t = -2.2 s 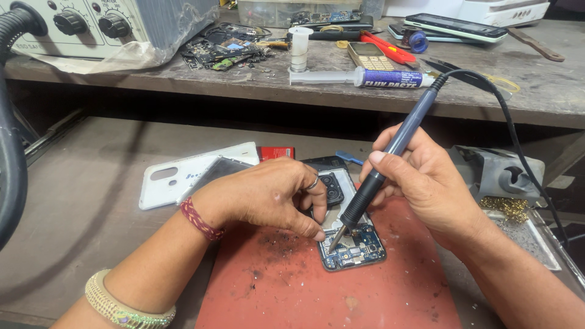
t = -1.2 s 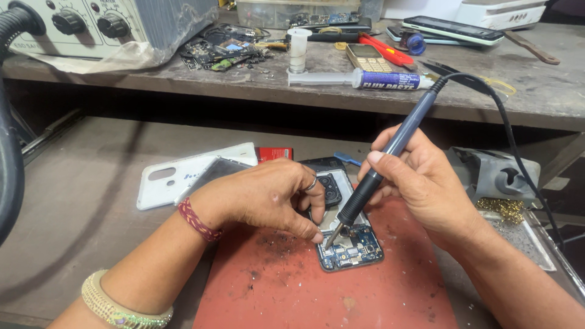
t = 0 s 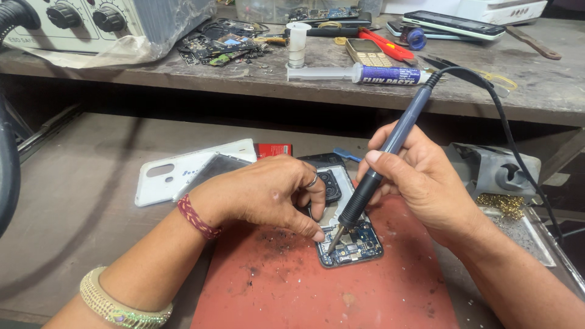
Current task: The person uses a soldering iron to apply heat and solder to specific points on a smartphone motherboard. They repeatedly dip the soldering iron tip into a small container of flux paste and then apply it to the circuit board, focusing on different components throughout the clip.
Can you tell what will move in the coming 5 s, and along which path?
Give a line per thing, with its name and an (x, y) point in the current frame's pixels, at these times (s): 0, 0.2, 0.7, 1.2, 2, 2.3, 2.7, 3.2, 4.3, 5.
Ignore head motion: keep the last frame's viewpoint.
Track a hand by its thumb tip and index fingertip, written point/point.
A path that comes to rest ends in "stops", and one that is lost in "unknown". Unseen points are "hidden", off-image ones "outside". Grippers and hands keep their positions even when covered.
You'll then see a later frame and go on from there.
blue-grey soldering iron with black grip: (381, 165) (382, 166) (383, 165) (382, 167) (381, 167) (381, 167) (381, 167) (382, 166) (388, 152) (407, 156)
right hand: (375, 153)/(373, 145) (376, 153)/(374, 148) (377, 152)/(375, 146) (375, 154)/(373, 148) (375, 154)/(372, 149) (375, 155)/(371, 150) (375, 155)/(372, 149) (376, 152)/(375, 146) (386, 139)/(380, 136) (404, 164)/(387, 163)

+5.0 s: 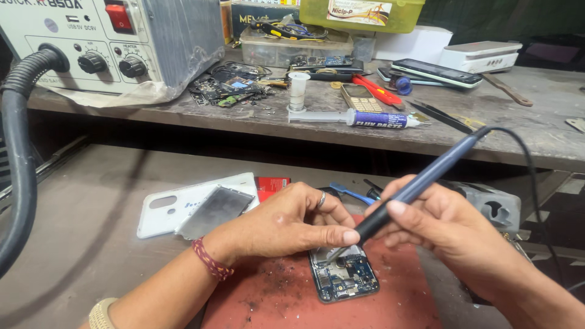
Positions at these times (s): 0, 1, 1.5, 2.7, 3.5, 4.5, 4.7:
blue-grey soldering iron with black grip: (402, 197) (401, 209) (398, 211) stops
left hand: (354, 244)/(353, 242) (323, 265)/(325, 258) (329, 276)/(325, 261) stops
right hand: (400, 205)/(384, 203) (391, 214)/(385, 216) (389, 216)/(383, 217) (388, 217)/(383, 215) (390, 219)/(385, 217) (386, 217)/(382, 215) (386, 213)/(382, 211)

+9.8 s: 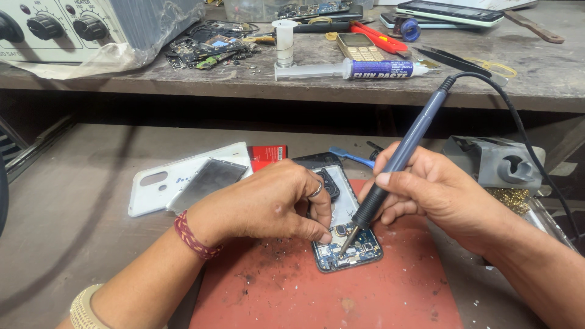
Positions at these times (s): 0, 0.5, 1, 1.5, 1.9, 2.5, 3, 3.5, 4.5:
blue-grey soldering iron with black grip: (393, 169) (394, 168) (395, 168) (396, 167) (395, 168) (396, 167) (399, 165) (403, 164) (413, 156)
left hand: (324, 244)/(322, 230) (324, 243)/(321, 229) (327, 245)/(319, 228) (326, 245)/(320, 228) (326, 244)/(319, 228) (327, 244)/(320, 227) (332, 244)/(325, 227) (334, 243)/(329, 225) (337, 241)/(344, 226)
right hand: (384, 174)/(378, 173) (385, 174)/(379, 172) (387, 172)/(381, 171) (386, 172)/(381, 170) (387, 172)/(381, 170) (388, 171)/(383, 169) (391, 170)/(385, 170) (393, 169)/(387, 169) (403, 156)/(400, 161)

